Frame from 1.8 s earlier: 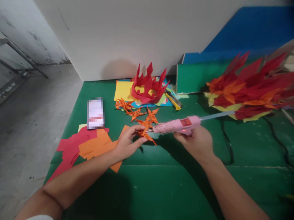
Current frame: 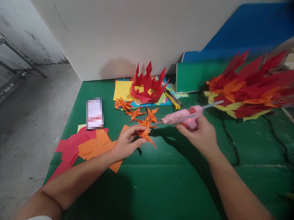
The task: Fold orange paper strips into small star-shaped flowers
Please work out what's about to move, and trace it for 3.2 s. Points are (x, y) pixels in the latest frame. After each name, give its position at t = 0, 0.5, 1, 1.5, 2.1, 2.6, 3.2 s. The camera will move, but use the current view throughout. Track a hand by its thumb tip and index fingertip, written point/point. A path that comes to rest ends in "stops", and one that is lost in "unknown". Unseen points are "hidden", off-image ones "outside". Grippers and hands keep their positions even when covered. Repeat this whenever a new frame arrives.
pink hot glue gun: (185, 116) (192, 112) (187, 117) (190, 119) stops
orange folded paper flower: (146, 134) (146, 135) (147, 136) (148, 138) (147, 139) (145, 141) (145, 146)
left hand: (146, 140)/(145, 130) (145, 141)/(146, 130) (147, 143)/(148, 132) (149, 143)/(151, 132) (150, 145)/(152, 135) (146, 148)/(145, 137) (148, 153)/(150, 143)
right hand: (177, 124)/(187, 121) (192, 116)/(199, 122) (188, 118)/(197, 121) (153, 144)/(154, 141) (154, 139)/(156, 141) (152, 142)/(149, 137) (151, 144)/(150, 146)

